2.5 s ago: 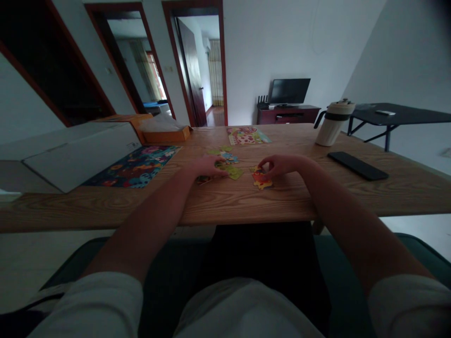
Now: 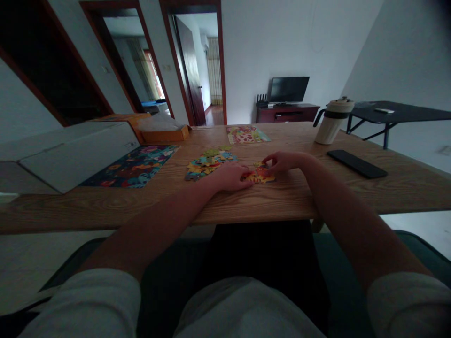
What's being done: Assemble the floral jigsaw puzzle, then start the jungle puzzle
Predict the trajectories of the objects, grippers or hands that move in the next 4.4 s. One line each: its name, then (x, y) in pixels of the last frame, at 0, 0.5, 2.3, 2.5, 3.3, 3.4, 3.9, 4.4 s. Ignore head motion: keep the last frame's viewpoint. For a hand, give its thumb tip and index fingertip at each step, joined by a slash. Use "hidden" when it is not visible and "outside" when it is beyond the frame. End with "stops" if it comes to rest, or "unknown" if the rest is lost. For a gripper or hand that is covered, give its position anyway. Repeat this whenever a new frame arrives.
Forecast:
dark green and red puzzle piece: hidden hidden hidden hidden (230, 154) (230, 157) (211, 149) hidden
left hand: (254, 183)/(252, 176) (257, 182)/(258, 176) (247, 179)/(247, 164) (227, 175)/(226, 164) (226, 151)/(222, 161) (228, 152)/(224, 162) (208, 141)/(207, 150) (235, 178)/(237, 169)

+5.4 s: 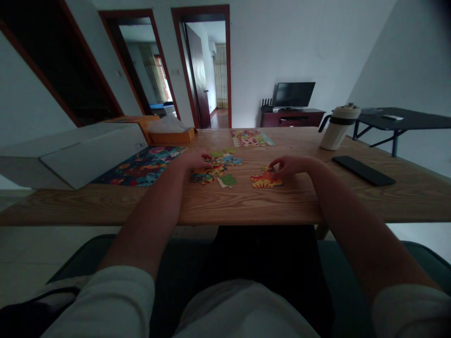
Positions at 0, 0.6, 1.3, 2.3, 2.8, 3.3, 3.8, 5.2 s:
lion face puzzle piece: hidden (218, 166) (219, 166) (252, 170) (254, 171) (259, 171) stops
left hand: (211, 165)/(210, 159) (219, 175)/(219, 169) (224, 173)/(218, 169) (242, 167)/(248, 168) (244, 165)/(250, 161) (259, 176)/(261, 171) (256, 178)/(256, 177) (201, 176)/(193, 173)
right hand: (270, 179)/(269, 170) (270, 179)/(269, 170) (269, 179)/(269, 169) (256, 166)/(252, 165) (260, 167)/(262, 167) (268, 164)/(267, 165) (264, 169)/(266, 169) (267, 174)/(268, 169)

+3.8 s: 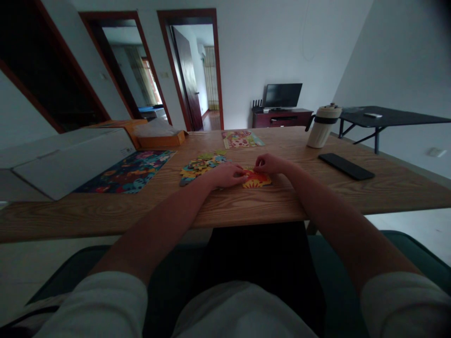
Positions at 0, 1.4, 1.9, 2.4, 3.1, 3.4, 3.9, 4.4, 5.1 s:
yellow puzzle piece: hidden hidden hidden (213, 173) (220, 172) (225, 169) (238, 173) stops
left hand: (247, 179)/(247, 178) (192, 180)/(184, 177) (187, 176)/(185, 169) (212, 174)/(212, 171) (224, 181)/(227, 166) (230, 169)/(231, 167) (237, 168)/(235, 167) (239, 173)/(237, 171) (239, 172)/(237, 170)

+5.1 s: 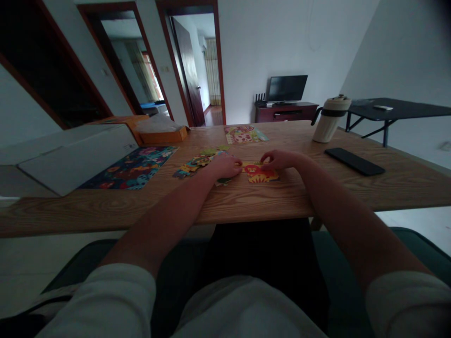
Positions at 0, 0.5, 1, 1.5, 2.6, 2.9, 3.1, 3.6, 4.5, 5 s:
left hand: (242, 168)/(240, 166) (237, 160)/(237, 156) (193, 151)/(194, 150) (202, 164)/(199, 154) (192, 175)/(190, 164) (196, 172)/(193, 163) (195, 172)/(194, 162) (193, 171)/(195, 164) (209, 156)/(206, 149) (212, 153)/(211, 152)
right hand: (260, 170)/(261, 164) (259, 169)/(260, 162) (259, 173)/(259, 164) (260, 172)/(260, 163) (260, 172)/(260, 163) (260, 172)/(260, 163) (260, 172)/(259, 164) (246, 166)/(248, 158) (254, 172)/(248, 168) (255, 172)/(250, 168)

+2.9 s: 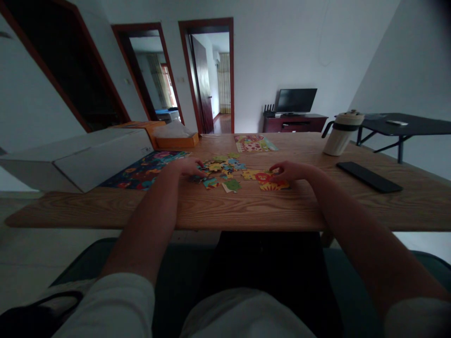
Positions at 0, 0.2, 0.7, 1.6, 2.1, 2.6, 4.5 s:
left hand: (206, 177)/(203, 169) (205, 177)/(204, 167) (204, 176)/(206, 169) (219, 162)/(216, 156) (222, 159)/(221, 158) unknown
right hand: (269, 181)/(269, 172) (269, 181)/(268, 172) (256, 175)/(258, 167) (263, 181)/(257, 177) stops

